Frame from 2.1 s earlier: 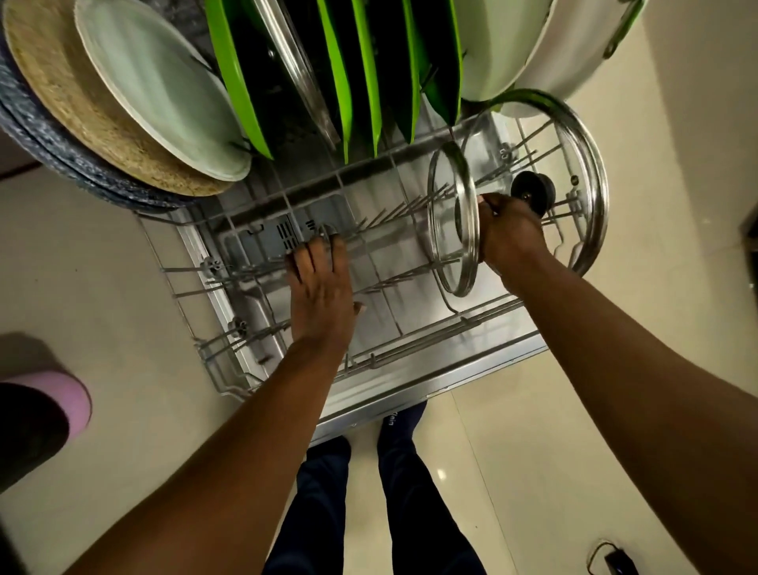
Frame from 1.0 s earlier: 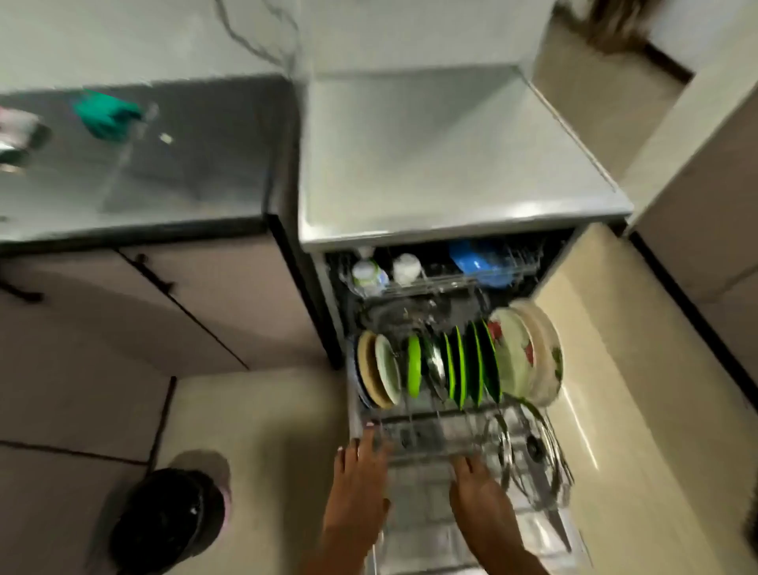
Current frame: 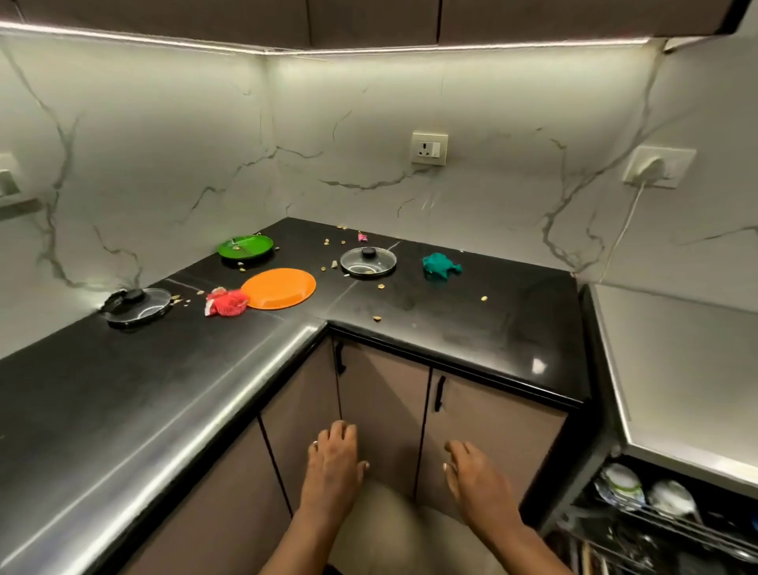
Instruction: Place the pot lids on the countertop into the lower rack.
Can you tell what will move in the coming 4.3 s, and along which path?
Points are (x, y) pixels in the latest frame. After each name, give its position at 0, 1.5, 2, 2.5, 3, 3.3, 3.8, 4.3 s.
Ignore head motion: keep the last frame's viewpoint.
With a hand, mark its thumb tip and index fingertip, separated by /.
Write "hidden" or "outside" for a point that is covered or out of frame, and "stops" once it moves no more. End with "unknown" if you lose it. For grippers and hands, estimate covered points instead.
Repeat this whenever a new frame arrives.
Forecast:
steel-rimmed glass lid with black knob: (368, 261) (368, 261) (359, 255) (369, 235) (412, 342) (470, 496) outside outside
left hand: (371, 457)/(360, 421) (345, 310)/(334, 286) (343, 310)/(336, 283) (346, 302)/(333, 280) (350, 368)/(356, 362) (386, 452)/(393, 450) outside outside
right hand: (443, 463)/(442, 449) (370, 259)/(374, 251) (358, 249)/(362, 246) (377, 224)/(377, 227) (424, 329)/(420, 333) (488, 485)/(481, 481) outside outside

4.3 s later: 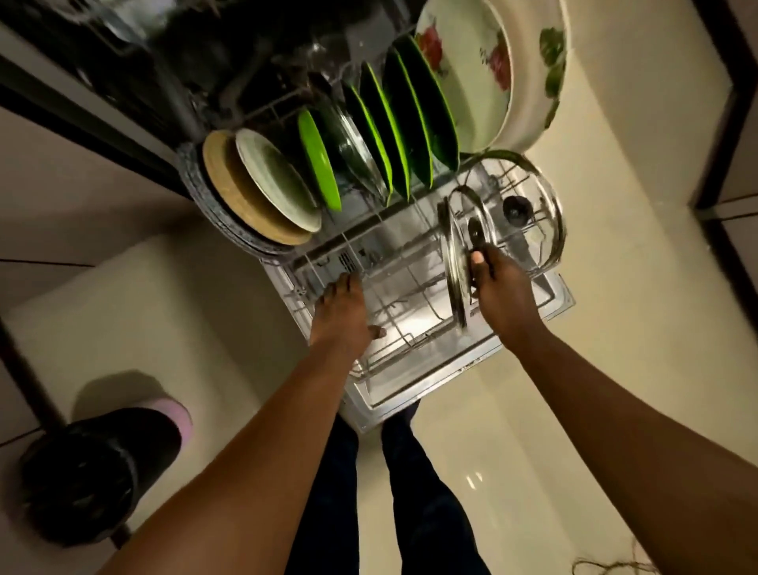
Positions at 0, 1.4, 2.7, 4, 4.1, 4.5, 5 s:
steel-rimmed glass lid with black knob: (455, 263) (453, 242) (448, 266) (441, 252) stops
left hand: (385, 329)/(351, 269) (384, 312)/(367, 255) (386, 315)/(365, 254) (379, 306)/(370, 256) (372, 315)/(369, 272) (345, 353)/(346, 317) outside
right hand: (477, 248)/(467, 258) (465, 229)/(456, 224) (457, 267)/(467, 252) (453, 258)/(473, 227) (456, 293)/(469, 259) (432, 375)/(418, 335) (281, 416)/(194, 371)

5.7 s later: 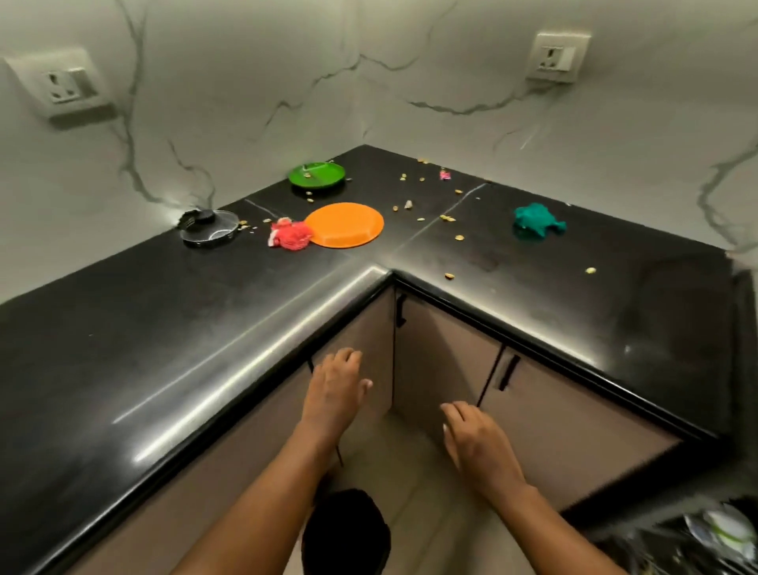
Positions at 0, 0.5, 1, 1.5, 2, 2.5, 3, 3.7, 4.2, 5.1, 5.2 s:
small glass lid with black knob: (210, 226) (210, 226) (210, 226) (201, 227) (204, 216) (280, 241) (419, 368) outside outside outside outside
left hand: (371, 380)/(362, 352) (279, 294)/(258, 271) (251, 275)/(211, 248) (250, 278)/(212, 250) (249, 276)/(212, 250) (248, 275)/(224, 248) (353, 338)/(367, 324) outside outside outside outside
right hand: (446, 444)/(443, 419) (339, 304)/(335, 291) (279, 237)/(275, 231) (203, 222)/(200, 209) (193, 187)/(216, 187) (284, 220)/(284, 232) (429, 348)/(420, 357) outside outside outside outside

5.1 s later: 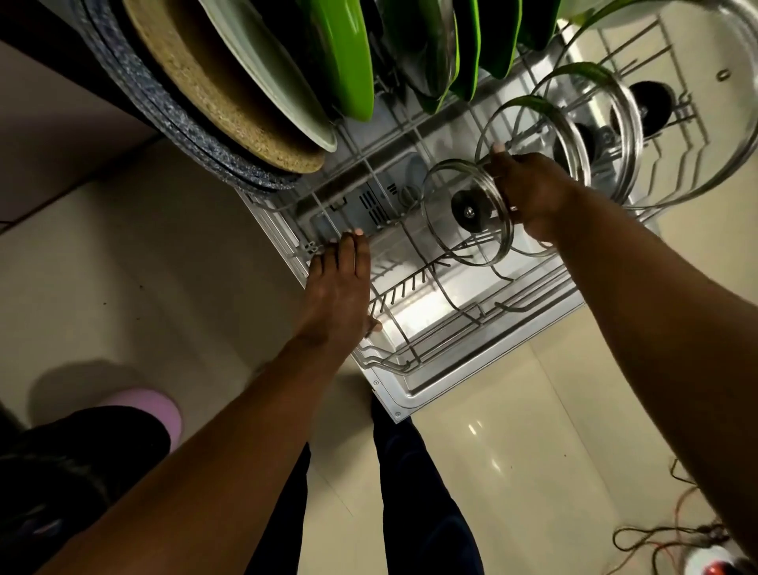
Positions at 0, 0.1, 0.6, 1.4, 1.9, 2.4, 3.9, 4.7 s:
right hand: (492, 142)/(476, 172) (481, 140)/(469, 166) (474, 262)/(514, 217) unknown

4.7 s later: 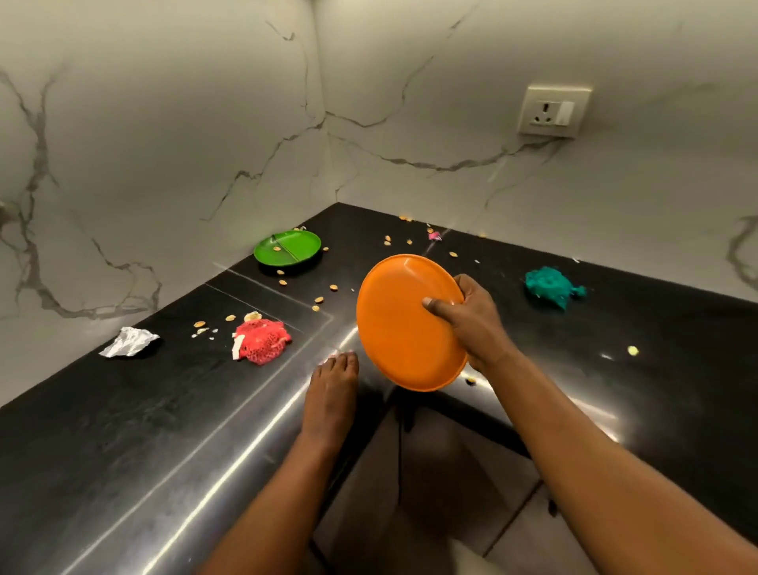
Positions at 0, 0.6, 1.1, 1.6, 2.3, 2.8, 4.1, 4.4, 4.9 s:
orange plastic plate: (412, 321) outside outside outside outside outside stops
left hand: (352, 382)/(352, 353) outside outside outside outside outside (402, 442)/(393, 412) (345, 354)/(322, 329) (306, 315)/(276, 286)
right hand: (422, 299)/(440, 288) outside outside outside outside outside (515, 501)/(517, 469) (426, 377)/(423, 359) (356, 285)/(349, 273)

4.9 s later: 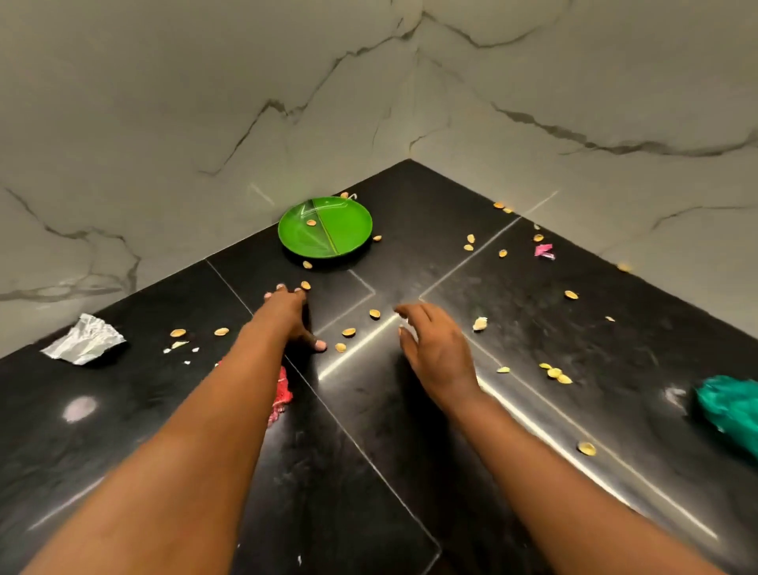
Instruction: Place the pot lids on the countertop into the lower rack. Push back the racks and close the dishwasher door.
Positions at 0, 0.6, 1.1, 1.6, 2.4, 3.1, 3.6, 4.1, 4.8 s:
small green plastic plate: (324, 226) (326, 225) (359, 218) (511, 385) hidden outside outside outside outside
left hand: (325, 352)/(295, 291) (322, 350)/(296, 284) (320, 351)/(295, 297) (349, 455)/(365, 453) outside outside outside outside outside
right hand: (407, 334)/(400, 313) (342, 258)/(336, 255) (369, 243)/(385, 237) (533, 447)/(568, 435) unknown

